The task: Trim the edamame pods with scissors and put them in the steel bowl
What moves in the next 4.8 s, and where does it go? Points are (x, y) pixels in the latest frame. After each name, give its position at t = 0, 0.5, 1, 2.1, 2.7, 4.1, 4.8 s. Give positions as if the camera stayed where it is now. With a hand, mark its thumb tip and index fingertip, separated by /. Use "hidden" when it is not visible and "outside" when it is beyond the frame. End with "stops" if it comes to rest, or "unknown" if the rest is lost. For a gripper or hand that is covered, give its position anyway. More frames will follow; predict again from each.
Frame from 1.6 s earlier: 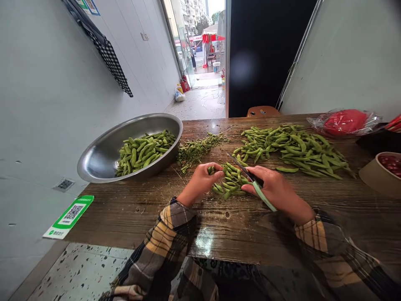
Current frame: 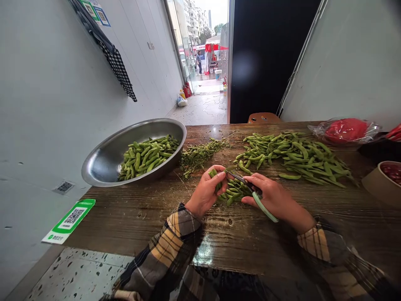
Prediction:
scissors with mint-green handles: (253, 191) (252, 194) (265, 188) (263, 183) (262, 189) (257, 193) (262, 188)
handful of green edamame pods: (216, 177) (221, 180) (214, 177) (215, 171) (222, 176) (218, 179) (219, 189)
left hand: (228, 173)/(225, 173) (233, 179)/(229, 179) (225, 171)/(224, 176) (222, 168)/(224, 177) (231, 174)/(233, 183) (230, 174)/(228, 175) (223, 198)/(225, 194)
right hand: (243, 199)/(242, 181) (242, 199)/(240, 183) (250, 186)/(250, 171) (250, 185)/(247, 172) (246, 191)/(243, 177) (244, 196)/(242, 181) (249, 189)/(248, 174)

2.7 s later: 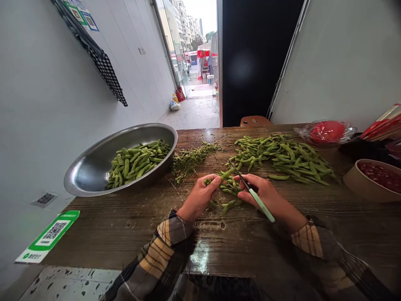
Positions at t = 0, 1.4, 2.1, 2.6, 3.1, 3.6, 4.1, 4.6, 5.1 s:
scissors with mint-green handles: (252, 191) (248, 195) (252, 190) (251, 191) (245, 197) (245, 199) (245, 201) (243, 200) (242, 197)
handful of green edamame pods: (213, 181) (210, 183) (211, 193) (203, 178) (209, 181) (210, 184) (211, 184) (213, 186) (208, 184)
left hand: (221, 178)/(224, 187) (221, 177)/(220, 179) (215, 202)/(218, 198) (215, 178)/(214, 176) (224, 180)/(220, 178) (228, 186)/(227, 186) (227, 188)/(225, 189) (229, 189)/(227, 190) (219, 179)/(217, 177)
right hand: (237, 194)/(234, 180) (236, 199)/(233, 185) (240, 191)/(239, 177) (239, 194)/(236, 179) (234, 202)/(231, 185) (235, 205)/(231, 190) (235, 206)/(230, 192) (234, 207)/(231, 194) (233, 204)/(232, 185)

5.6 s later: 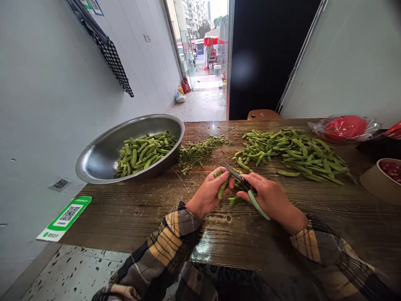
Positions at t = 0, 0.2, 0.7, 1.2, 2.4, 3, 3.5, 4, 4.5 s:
scissors with mint-green handles: (247, 189) (250, 188) (256, 184) (255, 185) (254, 189) (250, 193) (259, 183) (257, 184) (254, 191)
handful of green edamame pods: (220, 182) (216, 178) (215, 179) (214, 178) (210, 175) (215, 178) (216, 182) (229, 188) (217, 176)
left hand: (232, 173)/(230, 178) (224, 169)/(222, 170) (226, 184)/(225, 186) (225, 182)/(224, 183) (225, 171)/(221, 170) (233, 177)/(228, 177) (231, 176)/(227, 179) (239, 196)/(236, 195) (234, 179)/(231, 178)
right hand: (238, 194)/(239, 179) (240, 191)/(242, 177) (246, 187)/(247, 173) (246, 187)/(245, 173) (243, 194)/(241, 176) (239, 197)/(239, 182) (246, 186)/(246, 172) (246, 187)/(245, 173) (243, 200)/(240, 179)

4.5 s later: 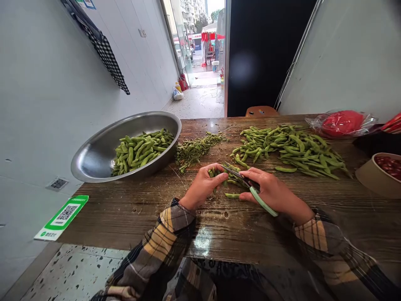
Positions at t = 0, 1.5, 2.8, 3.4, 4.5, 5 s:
scissors with mint-green handles: (251, 187) (249, 186) (258, 175) (258, 177) (268, 164) (259, 179)
left hand: (231, 175)/(228, 175) (227, 171)/(221, 172) (153, 160)/(159, 156) (127, 154)/(132, 145) (236, 183)/(240, 186) (229, 172)/(228, 168)
right hand: (240, 196)/(237, 176) (239, 190)/(238, 175) (248, 176)/(248, 163) (248, 177)/(247, 166) (257, 164)/(256, 158) (246, 185)/(245, 168)

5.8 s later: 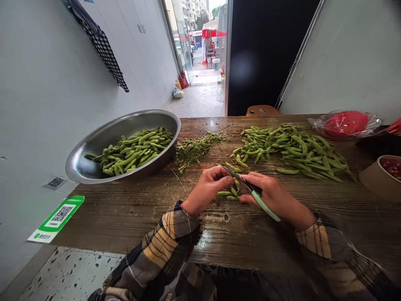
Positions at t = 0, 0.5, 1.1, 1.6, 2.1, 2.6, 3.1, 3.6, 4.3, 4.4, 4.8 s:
scissors with mint-green handles: (253, 191) (253, 187) (251, 188) (254, 182) (252, 184) (250, 187) (251, 191) (253, 184) (251, 186) (250, 186) (255, 182)
handful of green edamame pods: (226, 173) (220, 169) (226, 172) (206, 168) (215, 173) (224, 171) (223, 175) (217, 167) (226, 172) (226, 171) (203, 169)
left hand: (234, 178)/(235, 178) (225, 170)/(220, 168) (230, 174)/(225, 173) (217, 165)/(216, 169) (220, 176)/(220, 174) (231, 175)/(230, 170) (237, 180)/(237, 178) (226, 169)/(220, 168) (231, 174)/(225, 172) (229, 172)/(226, 170) (207, 160)/(207, 161)
right hand: (241, 198)/(236, 180) (242, 192)/(240, 172) (239, 192)/(238, 176) (244, 185)/(244, 169) (242, 187)/(241, 172) (241, 194)/(238, 174) (240, 197)/(237, 178) (243, 189)/(241, 172) (239, 190)/(238, 175) (239, 190)/(238, 176) (244, 186)/(243, 171)

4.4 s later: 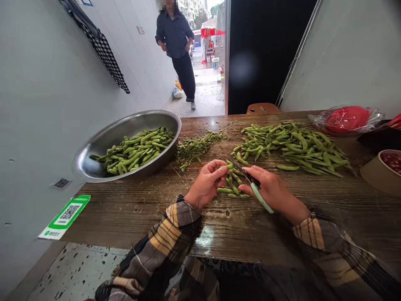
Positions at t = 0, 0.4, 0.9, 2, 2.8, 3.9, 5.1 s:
handful of green edamame pods: (226, 168) (204, 167) (208, 176) (221, 172) (222, 170) (220, 182) (219, 172)
left hand: (229, 169)/(227, 167) (207, 158)/(207, 159) (213, 182)/(213, 181) (234, 176)/(231, 174) (231, 172)/(227, 171) (227, 191)/(226, 190) (232, 174)/(229, 176)

